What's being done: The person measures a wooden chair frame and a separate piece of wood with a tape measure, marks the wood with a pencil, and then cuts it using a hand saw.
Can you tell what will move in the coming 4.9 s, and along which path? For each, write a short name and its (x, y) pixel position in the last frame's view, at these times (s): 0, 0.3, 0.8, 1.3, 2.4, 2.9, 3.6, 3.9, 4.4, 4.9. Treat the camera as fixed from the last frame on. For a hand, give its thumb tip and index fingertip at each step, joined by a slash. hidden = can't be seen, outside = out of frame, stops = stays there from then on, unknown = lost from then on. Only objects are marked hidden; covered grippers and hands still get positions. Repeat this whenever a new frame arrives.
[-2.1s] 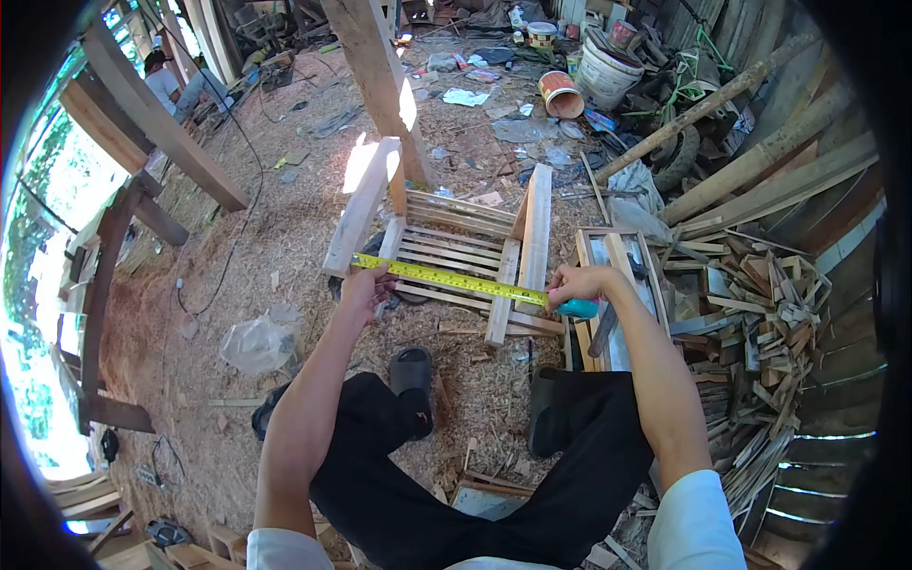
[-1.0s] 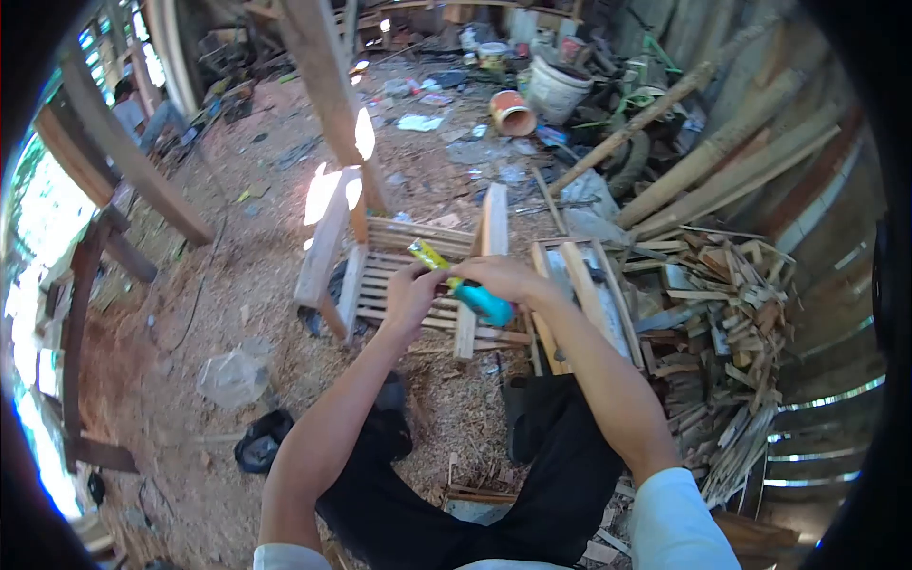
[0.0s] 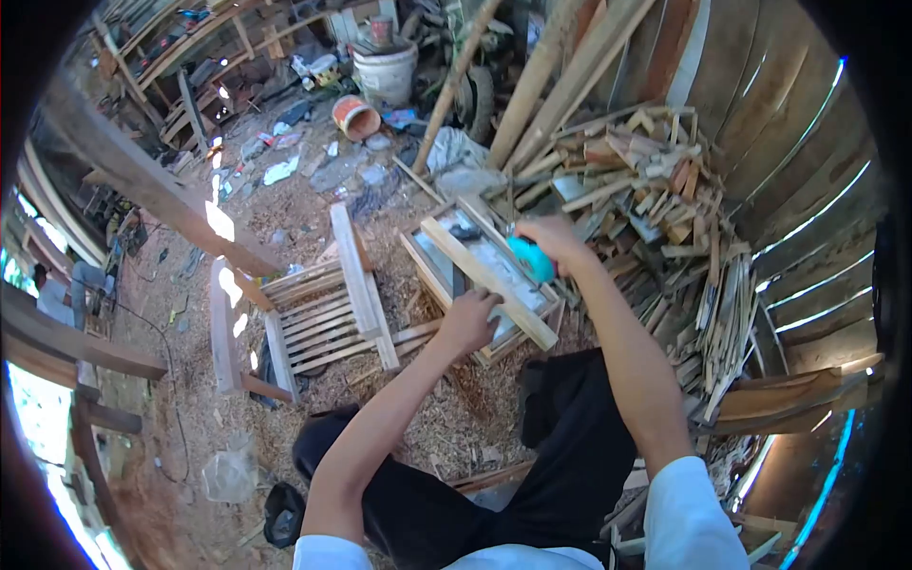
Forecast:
teal and pink tape measure: (530, 258) (564, 248) (604, 239) (515, 244) (495, 248) (510, 230) (517, 231) (515, 244) (524, 254) (503, 251)
short pale wooden batten: (487, 282) (484, 273) (530, 192) (461, 239) (463, 222) (456, 198) (474, 238) (466, 253) (450, 239) (456, 245)
left hand: (497, 320)/(497, 301) (544, 356)/(563, 332) (549, 215)/(548, 173) (432, 198)/(427, 169) (452, 226)/(454, 200) (453, 138)/(437, 104) (477, 208)/(497, 175) (471, 220)/(490, 193) (456, 214)/(451, 160) (453, 189)/(427, 148)
right hand: (516, 230)/(523, 242) (550, 221)/(555, 230) (593, 208)/(572, 199) (497, 217)/(479, 205) (479, 223)/(460, 213) (500, 208)/(484, 195) (507, 197)/(485, 188) (503, 211)/(482, 204) (505, 223)/(488, 219) (486, 227)/(473, 224)

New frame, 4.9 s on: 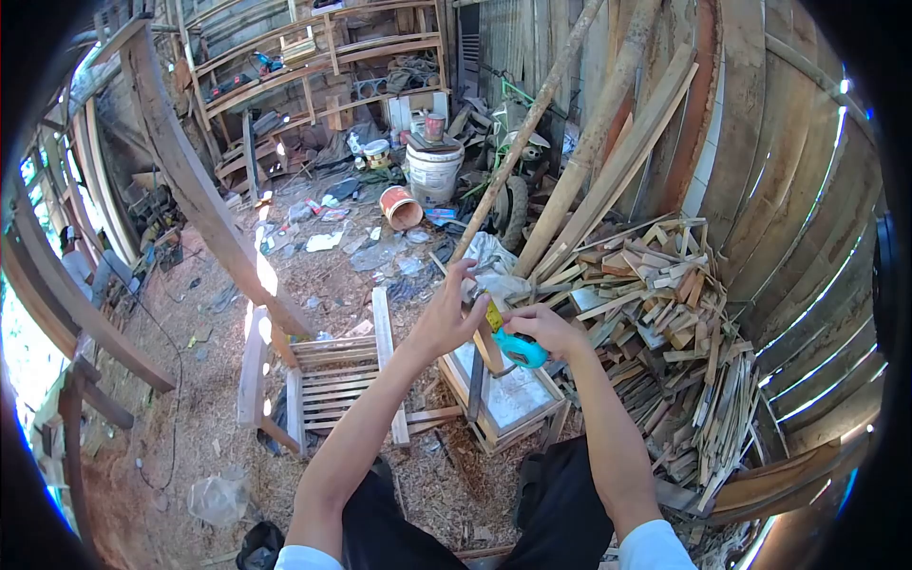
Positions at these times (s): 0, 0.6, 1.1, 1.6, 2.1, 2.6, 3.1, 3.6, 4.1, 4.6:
teal and pink tape measure: (520, 348) (539, 364) (574, 390) (576, 369) (575, 371) (566, 375) stops
short pale wooden batten: (484, 339) (451, 327) (487, 398) (495, 396) stops
left hand: (488, 296)/(473, 261) (416, 290)/(412, 298) (428, 375)/(435, 381) (427, 380)/(428, 387) (423, 388)/(419, 391) (430, 389)/(418, 390) (438, 392)/(419, 394) (424, 427)/(419, 422) (439, 449)/(434, 451) (440, 441)/(440, 444)
right hand: (509, 328)/(498, 325) (512, 361)/(515, 332) (557, 391)/(557, 382) (571, 371)/(576, 360) (563, 370)/(576, 362) (555, 373)/(569, 364) (555, 367)/(568, 360) (535, 342)/(547, 323) (469, 469)/(467, 468) (450, 449)/(447, 443)

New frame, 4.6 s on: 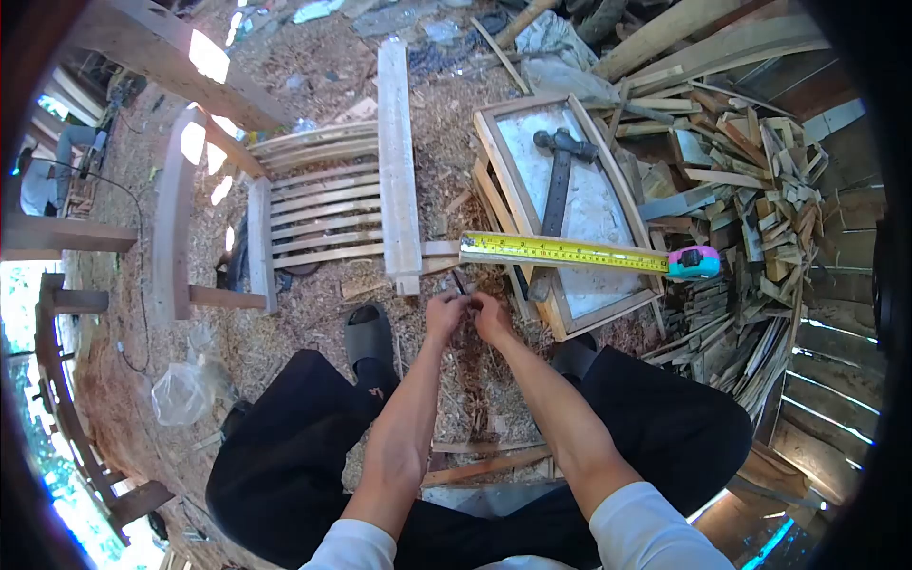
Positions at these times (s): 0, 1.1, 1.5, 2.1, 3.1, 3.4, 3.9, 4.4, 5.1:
dark pencil: (462, 286) (720, 274) (709, 260) (705, 270) stops
left hand: (465, 296)/(462, 298) (613, 219)/(619, 217) (630, 247)/(621, 230) (656, 273)/(646, 253) stops
right hand: (476, 309)/(472, 298) (706, 279)/(705, 266) (691, 270)/(690, 258) (690, 283)/(691, 272) stops

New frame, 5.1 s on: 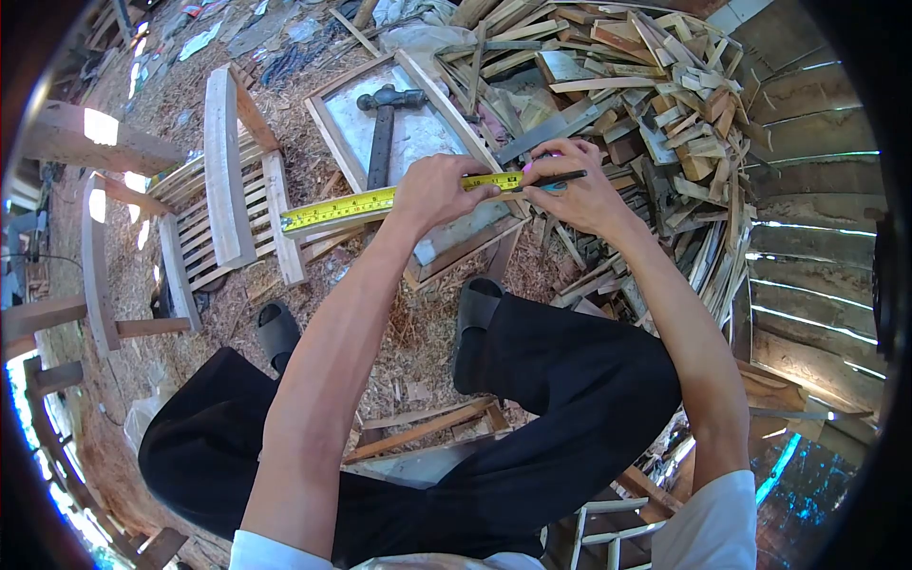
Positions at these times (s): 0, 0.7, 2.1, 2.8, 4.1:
teal and pink tape measure: (544, 180) (549, 178) (534, 158) (388, 274) (391, 274)
dark pencil: (551, 178) (564, 166) (506, 125) (438, 254) hidden
left hand: (495, 193)/(481, 178) (498, 193)/(482, 174) (307, 135)/(308, 128) (380, 276)/(375, 260) (405, 325)/(400, 316)
right hand: (535, 196)/(532, 180) (533, 179)/(532, 168) (516, 160)/(555, 119) (410, 248)/(396, 270) (481, 329)/(486, 326)

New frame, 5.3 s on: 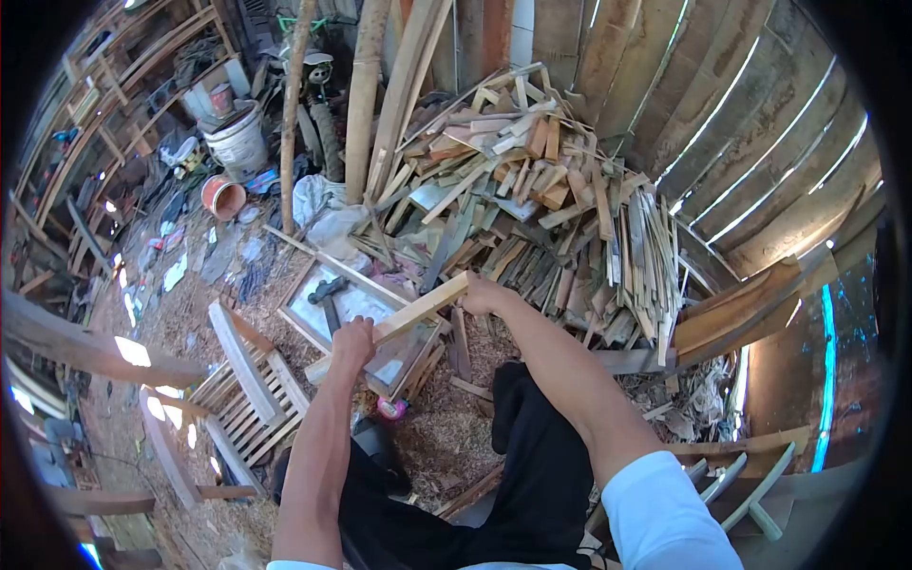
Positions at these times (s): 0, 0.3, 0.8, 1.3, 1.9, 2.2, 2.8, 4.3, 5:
short pale wooden batten: (390, 325) (394, 322) (390, 326) (391, 327) (364, 320) stops
left hand: (372, 341)/(368, 328) (370, 345)/(364, 331) (362, 348)/(363, 325) (349, 359)/(345, 339) (323, 349)/(319, 322) (313, 296)/(299, 279) (314, 382)/(311, 364) (269, 464)/(269, 465) (246, 474)/(255, 471)
right hand: (461, 298)/(472, 267) (501, 301)/(501, 272) (520, 304)/(534, 278) (452, 281)/(462, 282) (433, 290)/(443, 261) (442, 264)/(443, 238) (341, 318)/(327, 295) (275, 458)/(274, 459) (264, 451)/(268, 450)

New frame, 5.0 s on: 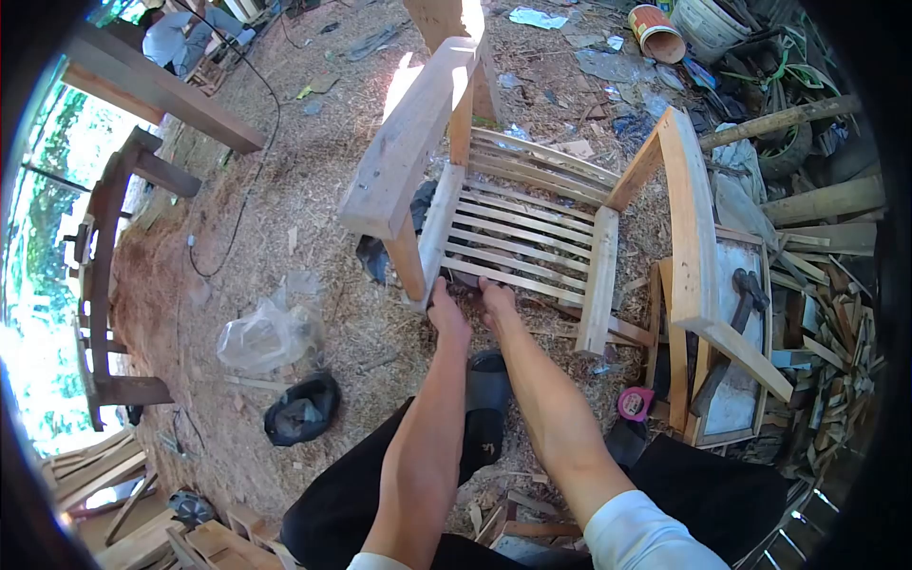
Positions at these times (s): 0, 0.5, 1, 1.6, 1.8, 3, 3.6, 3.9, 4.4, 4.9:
short pale wooden batten: (741, 355) (741, 355) (741, 355) (741, 355) (741, 355) (727, 423) (730, 421) (738, 409) (737, 415) (731, 411)
hand saw with wooden handle: (463, 281) (525, 292) (579, 361) (780, 540) hidden hidden hidden hidden (778, 458) (773, 450)
slatted wooden chair frame: (520, 228) (540, 222) (535, 223) (543, 253) (537, 226) stops
left hand: (435, 276)/(441, 278) (455, 263)/(471, 256) (486, 263)/(496, 274) (755, 293)/(728, 273) (753, 300)/(746, 291) (748, 449)/(767, 427) (744, 447)/(764, 427) (754, 428)/(777, 407) (762, 440)/(768, 414) (770, 425)/(751, 414)
right hand: (481, 275)/(482, 276) (535, 305)/(539, 306) (616, 332)/(608, 333) (809, 518)/(792, 544) unknown

